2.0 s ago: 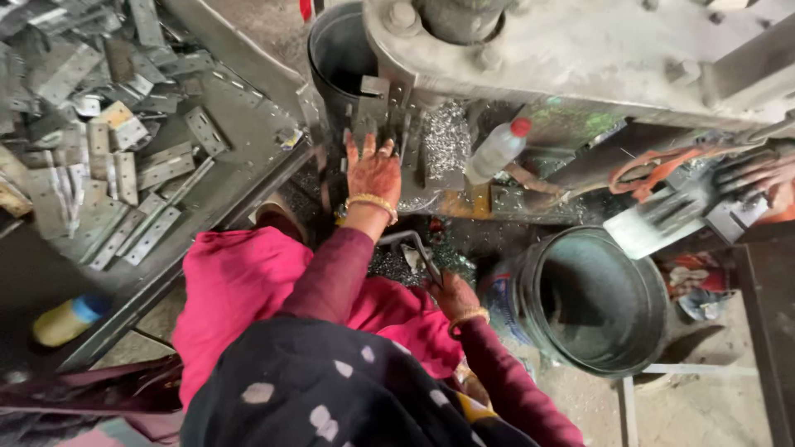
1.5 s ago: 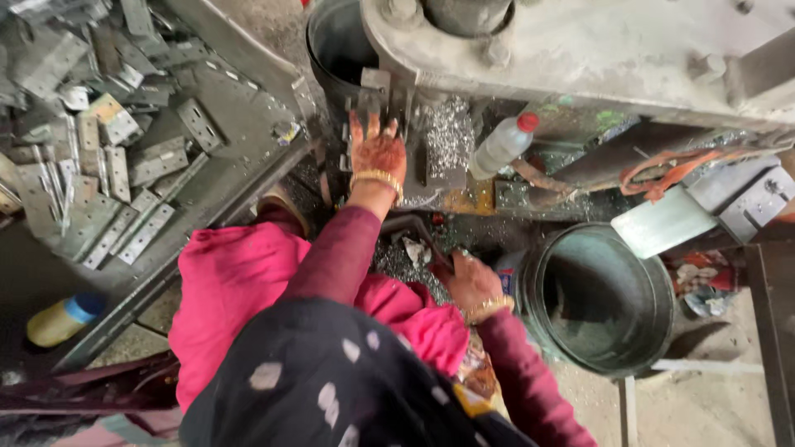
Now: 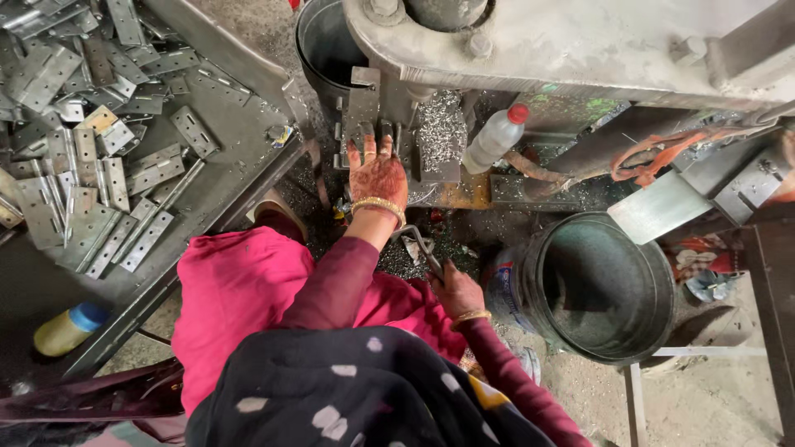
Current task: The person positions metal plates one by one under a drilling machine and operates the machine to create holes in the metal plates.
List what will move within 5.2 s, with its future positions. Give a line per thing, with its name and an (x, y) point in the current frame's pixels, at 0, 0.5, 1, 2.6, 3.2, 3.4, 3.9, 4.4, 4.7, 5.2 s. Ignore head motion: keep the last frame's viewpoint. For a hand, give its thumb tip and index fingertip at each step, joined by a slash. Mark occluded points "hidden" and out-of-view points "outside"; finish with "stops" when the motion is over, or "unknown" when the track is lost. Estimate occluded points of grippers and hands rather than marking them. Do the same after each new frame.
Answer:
bent metal lever handle: (421, 243) (424, 247) (423, 245) (429, 249) (412, 218) (413, 216) (428, 236) (424, 231) (420, 251) (420, 247)
steel hinge plate: (379, 127) (382, 137) (375, 137) (381, 109) hidden hidden hidden hidden hidden hidden
steel hinge plate: (194, 130) (194, 130) (194, 130) (194, 130) (222, 129) (237, 137) (310, 174) (377, 162) (374, 146) (371, 137)
left hand: (395, 172)/(392, 158) (395, 175)/(392, 158) (392, 178)/(390, 165) (408, 140)/(415, 116) (242, 141)/(233, 126) (252, 156)/(238, 135) (306, 157)/(297, 142) (397, 188)/(394, 177) (392, 180)/(390, 162) (394, 167)/(391, 156)
right hand: (427, 275)/(444, 259) (430, 276)/(444, 276) (427, 281)/(442, 277) (432, 282)/(440, 281) (447, 212)/(458, 205) (444, 216)/(455, 211) (453, 245)/(467, 230) (441, 245)/(457, 229) (428, 288)/(440, 288) (429, 277)/(444, 276)

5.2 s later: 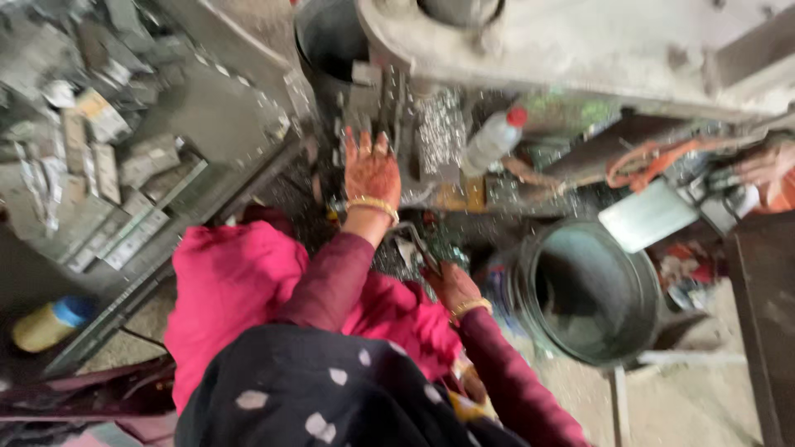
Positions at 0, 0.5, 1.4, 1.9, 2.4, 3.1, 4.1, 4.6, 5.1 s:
bent metal lever handle: (416, 238) (421, 229) (421, 233) (431, 225) (433, 227) (422, 245) (419, 229) stops
steel hinge plate: (375, 125) (377, 110) (387, 105) (389, 148) (403, 143) (390, 145) (382, 113) (377, 102) hidden
left hand: (394, 157)/(390, 145) (394, 146)/(390, 143) (398, 139)/(395, 130) (403, 198)/(393, 167) (408, 160)/(403, 148) (396, 173)/(394, 158) (390, 150)/(392, 142) (391, 152)/(389, 154) (260, 146)/(260, 141)
right hand: (425, 268)/(440, 268) (432, 273)/(445, 274) (427, 274)/(440, 275) (454, 232)/(473, 211) (449, 224)/(460, 213) (423, 277)/(436, 276) (430, 273)/(442, 275) (428, 270)/(439, 275) (457, 251)/(465, 240)

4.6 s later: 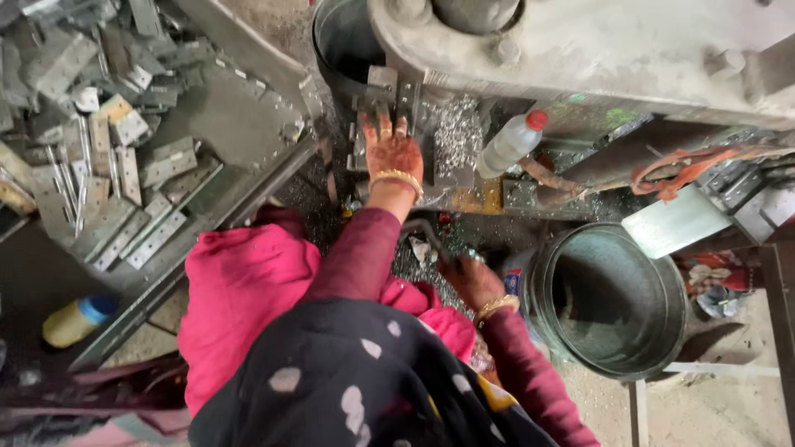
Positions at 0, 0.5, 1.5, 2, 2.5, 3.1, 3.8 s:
steel hinge plate: (169, 163) (169, 163) (358, 151) (404, 173) (394, 153) (393, 140) (397, 136)
left hand: (404, 161)/(402, 162) (274, 155)/(274, 150) (356, 164)/(350, 163) (417, 207)/(400, 181) (405, 181)/(401, 164) (403, 174)/(400, 162) (403, 163)/(398, 156)
right hand: (440, 279)/(452, 283) (470, 261)/(478, 250) (462, 246)/(478, 229) (466, 251)/(478, 238) (434, 290)/(447, 288) (436, 284)/(448, 284) (436, 280)/(449, 279)

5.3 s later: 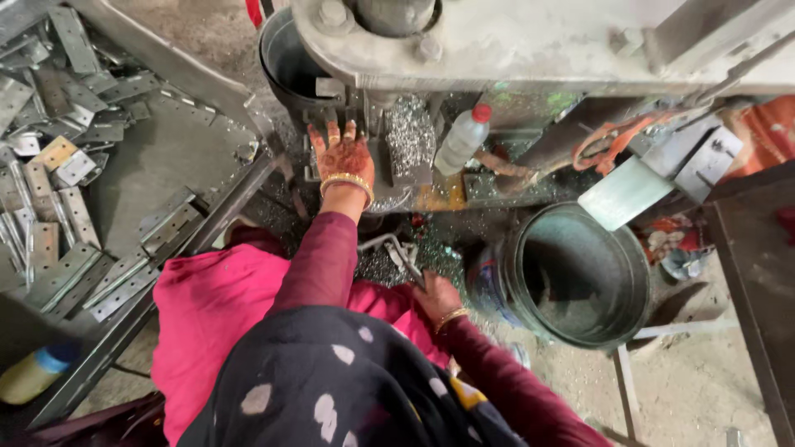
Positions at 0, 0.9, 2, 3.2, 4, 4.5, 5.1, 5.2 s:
bent metal lever handle: (399, 250) (404, 230) (396, 249) (395, 236) (394, 233) (396, 236) (395, 245) (395, 245)
steel hinge plate: (342, 120) (374, 147) (344, 143) hidden hidden hidden hidden hidden
left hand: (361, 150)/(360, 136) (390, 167)/(385, 166) (362, 171)/(359, 155) (245, 191)/(238, 168) (164, 232)/(143, 209) (161, 238)/(141, 216) (169, 240)/(142, 227) (161, 260)/(136, 239)
right hand: (409, 284)/(420, 281) (414, 237)/(422, 227) (404, 283)/(420, 285) (421, 269)/(435, 246) (417, 260)/(425, 246) (417, 266)/(429, 244) (412, 277)/(427, 256) (412, 276)/(426, 257)

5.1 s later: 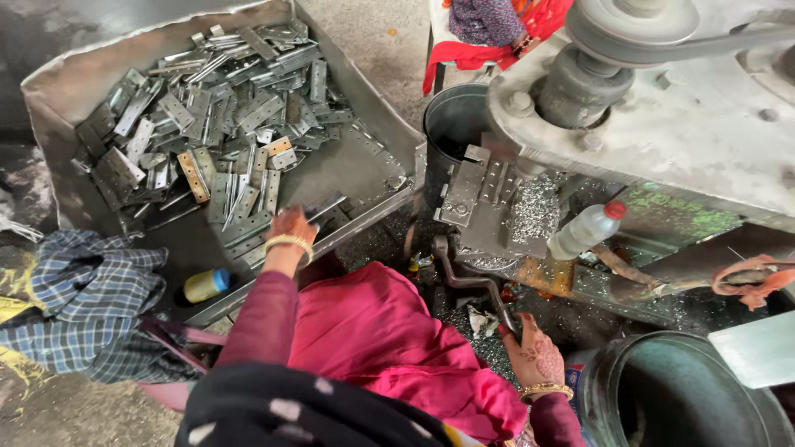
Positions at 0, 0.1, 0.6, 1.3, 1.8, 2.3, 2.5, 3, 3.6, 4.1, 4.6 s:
steel hinge plate: hidden hidden hidden (399, 168) (329, 175) (332, 202) (449, 199) (488, 211) (491, 209) (483, 202) (475, 187)
left hand: (314, 227)/(300, 211) (303, 239)/(293, 218) (279, 237)/(264, 218) (381, 180)/(383, 161) (316, 176)/(315, 166) (332, 217)/(330, 189) (433, 215)/(442, 186) (479, 229)/(488, 208) (490, 240)/(479, 230) (480, 226)/(480, 215) (477, 211)/(475, 199)
right hand: (503, 328)/(521, 314) (503, 327)/(520, 314) (501, 329)/(518, 314) (501, 326)/(516, 318) (497, 328)/(513, 318) (498, 326)/(517, 315) (498, 323)/(517, 311) (497, 320)/(519, 308) (496, 321)/(519, 312) (498, 329)/(510, 330) (494, 334)/(506, 335)

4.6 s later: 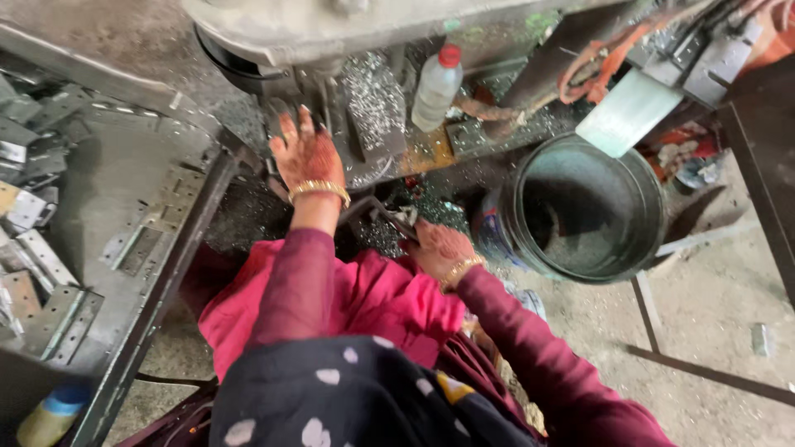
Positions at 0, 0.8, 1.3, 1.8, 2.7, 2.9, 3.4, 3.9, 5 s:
bent metal lever handle: (385, 215) (386, 216) (367, 198) (386, 207) (380, 206) (381, 213) (387, 218) (391, 221) (393, 203)
steel hinge plate: (298, 118) (305, 96) (304, 108) (303, 120) (307, 134) (304, 115) (301, 114) (303, 114) hidden
right hand: (409, 251)/(421, 244) (401, 255)/(412, 255) (379, 230)/(390, 235) (397, 225)/(411, 208) (392, 233)/(409, 200) (399, 245)/(413, 233) (406, 250)/(418, 243) (410, 253)/(423, 245) (421, 242)/(431, 210)

